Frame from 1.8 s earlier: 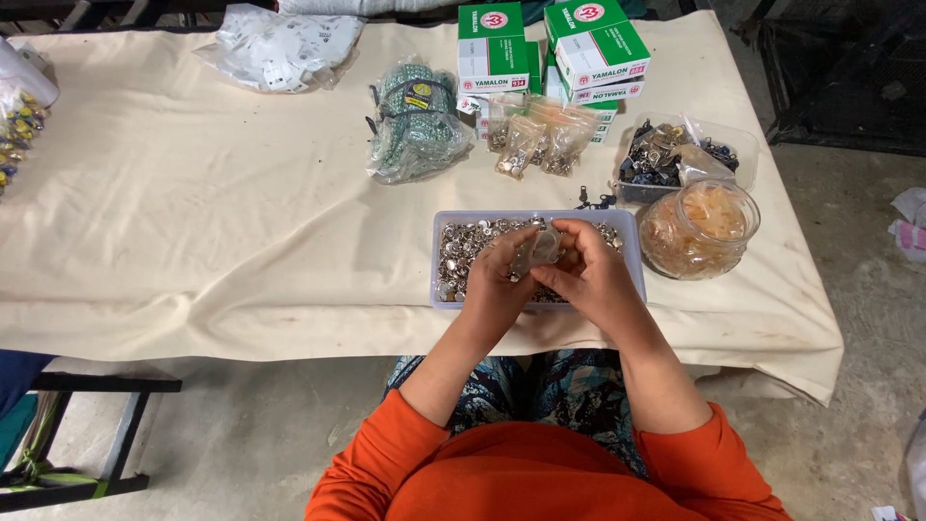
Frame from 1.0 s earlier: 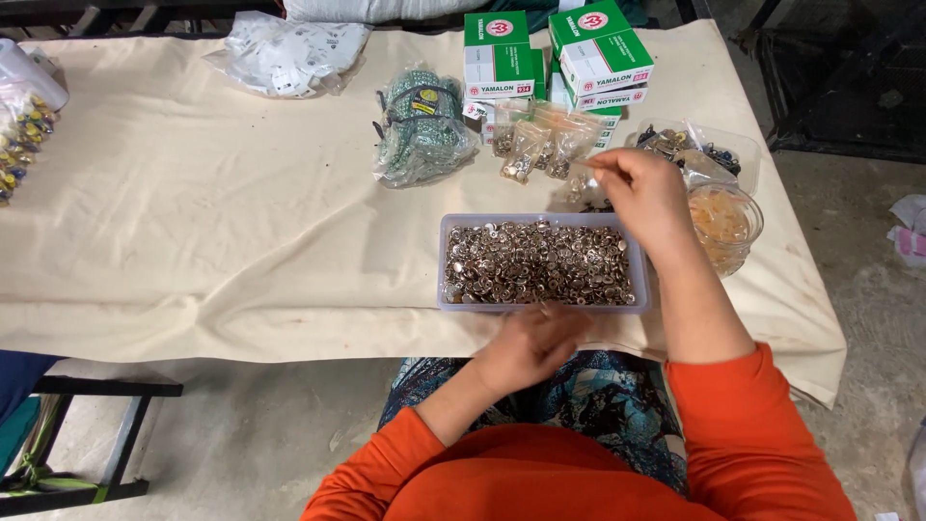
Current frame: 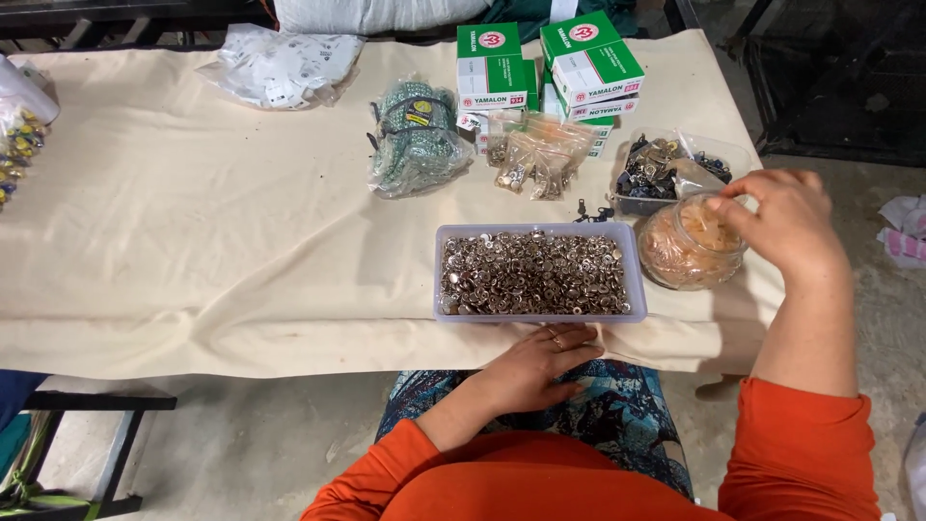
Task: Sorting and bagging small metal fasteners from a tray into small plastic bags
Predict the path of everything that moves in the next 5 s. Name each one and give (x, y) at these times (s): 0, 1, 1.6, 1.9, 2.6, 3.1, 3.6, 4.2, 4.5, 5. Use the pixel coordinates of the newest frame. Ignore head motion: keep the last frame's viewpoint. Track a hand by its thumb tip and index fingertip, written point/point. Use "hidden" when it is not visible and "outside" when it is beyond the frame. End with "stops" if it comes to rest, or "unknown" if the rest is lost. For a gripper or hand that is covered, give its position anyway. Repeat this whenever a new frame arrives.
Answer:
small clear zip bag: hidden (756, 201) (628, 265) (555, 284) (546, 343) (539, 356) (517, 328) (519, 251) (529, 251) (533, 250)
small crumpled yellowish plastic bag: hidden (697, 175) (591, 190) stops
left hand: (581, 388)/(601, 349) (588, 393)/(606, 352) (592, 319)/(578, 255) (577, 301)/(565, 249) (580, 374)/(586, 331) (537, 387)/(558, 355) (520, 356)/(532, 316) (538, 269)/(525, 227) (548, 267)/(536, 227) (555, 267)/(544, 228)
right hand: (714, 200)/(722, 198) (817, 195)/(805, 198) (697, 260)/(685, 257) (586, 289)/(575, 292) (570, 361)/(546, 351) (544, 389)/(533, 381) (512, 295)/(496, 263) (565, 254)/(557, 248) (580, 239)/(574, 225) (563, 240)/(553, 224)

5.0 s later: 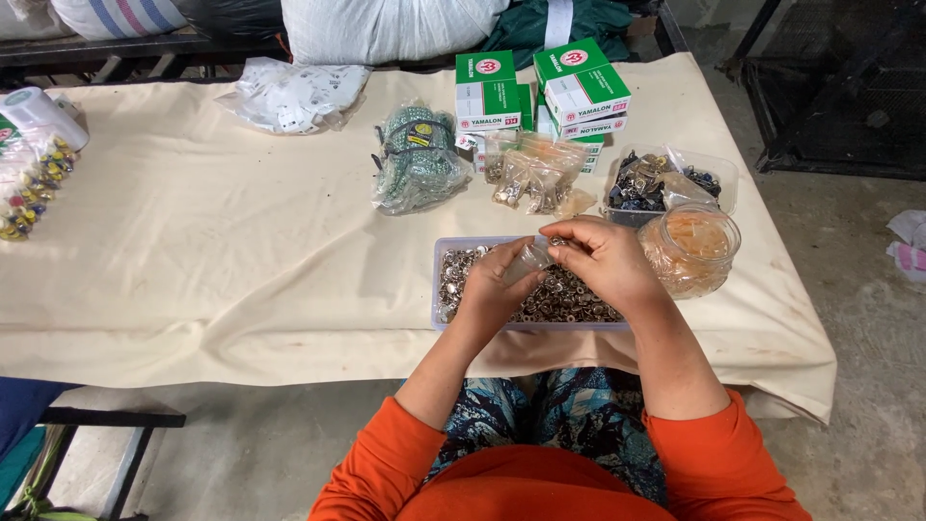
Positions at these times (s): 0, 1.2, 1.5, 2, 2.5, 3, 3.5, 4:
right hand: (552, 250)/(542, 234) (543, 285)/(543, 271) (561, 265)/(555, 253) (556, 248)/(545, 225) (544, 247)/(535, 239) (543, 243)/(534, 242) (542, 285)/(540, 276) (554, 248)/(546, 232)

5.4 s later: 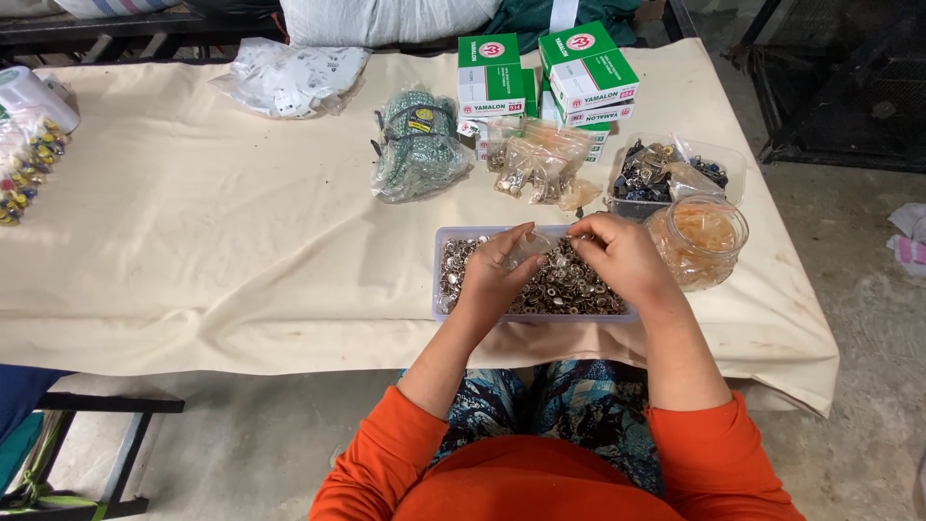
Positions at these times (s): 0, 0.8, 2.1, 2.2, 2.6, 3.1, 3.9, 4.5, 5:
left hand: (542, 260)/(533, 225) (553, 264)/(546, 229) (553, 264)/(545, 228) (555, 264)/(547, 228) (549, 263)/(541, 227) (547, 263)/(539, 227) (557, 264)/(549, 226) (560, 266)/(552, 234) (541, 258)/(531, 225)
right hand: (577, 245)/(570, 237) (555, 233)/(542, 226) (562, 236)/(560, 222) (560, 237)/(558, 222) (569, 235)/(560, 228) (564, 257)/(561, 254) (557, 233)/(549, 223) (548, 231)/(543, 222) (542, 281)/(545, 263)

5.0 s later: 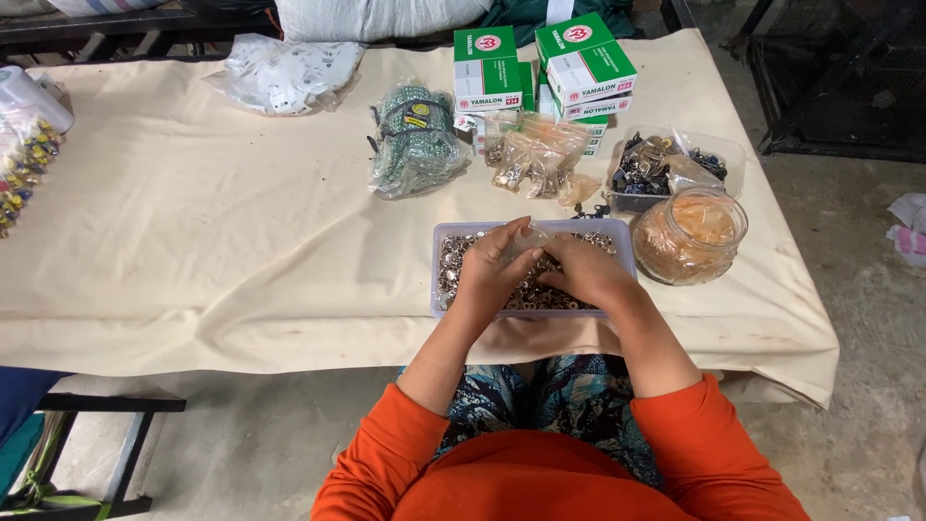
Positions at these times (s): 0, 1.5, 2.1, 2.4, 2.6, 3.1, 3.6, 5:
left hand: (539, 253)/(528, 220) (542, 256)/(534, 223) (550, 260)/(544, 225) (557, 261)/(550, 226) (558, 261)/(549, 228) (546, 256)/(537, 223) (549, 262)/(543, 226) (554, 264)/(547, 228)
right hand: (540, 276)/(543, 259) (552, 287)/(551, 271) (574, 231)/(560, 221) (560, 229)/(545, 227) (557, 230)/(542, 227) (562, 275)/(555, 267) (575, 230)/(572, 222) (566, 231)/(561, 226)

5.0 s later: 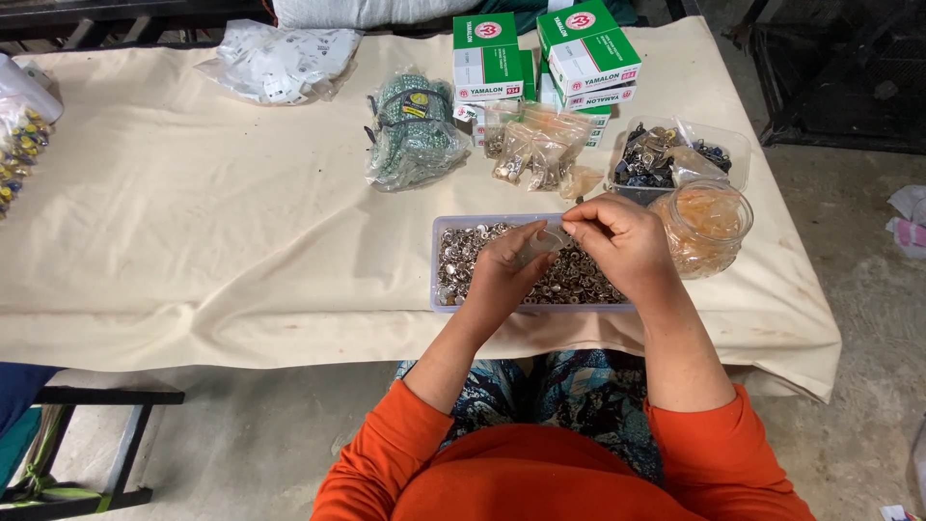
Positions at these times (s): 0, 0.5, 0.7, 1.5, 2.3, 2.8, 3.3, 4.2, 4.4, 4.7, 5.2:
left hand: (556, 258)/(549, 221) (555, 258)/(547, 221) (544, 252)/(538, 216) (553, 256)/(547, 219) (557, 259)/(550, 224) (537, 251)/(529, 216) (548, 255)/(541, 218) (559, 258)/(552, 222) (551, 255)/(544, 220) stops
right hand: (569, 224)/(563, 220) (568, 224)/(559, 218) (564, 272)/(560, 259) (581, 225)/(575, 218) (563, 224)/(548, 222) (528, 266)/(527, 259) (570, 221)/(557, 211) (549, 236)/(541, 220) (562, 219)/(555, 214) (544, 280)/(543, 264) (574, 230)/(567, 225)

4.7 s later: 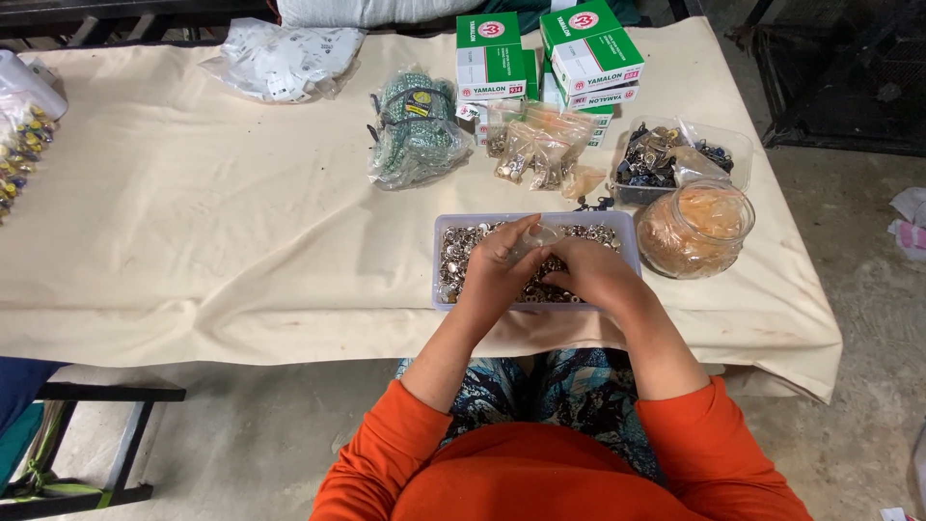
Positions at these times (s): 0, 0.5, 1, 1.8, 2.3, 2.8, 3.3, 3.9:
right hand: (546, 279)/(545, 263) (576, 228)/(568, 223) (558, 228)/(553, 220) (553, 276)/(551, 267) (581, 223)/(575, 217) (567, 221)/(558, 214) (552, 261)/(548, 256) (583, 242)/(579, 230)

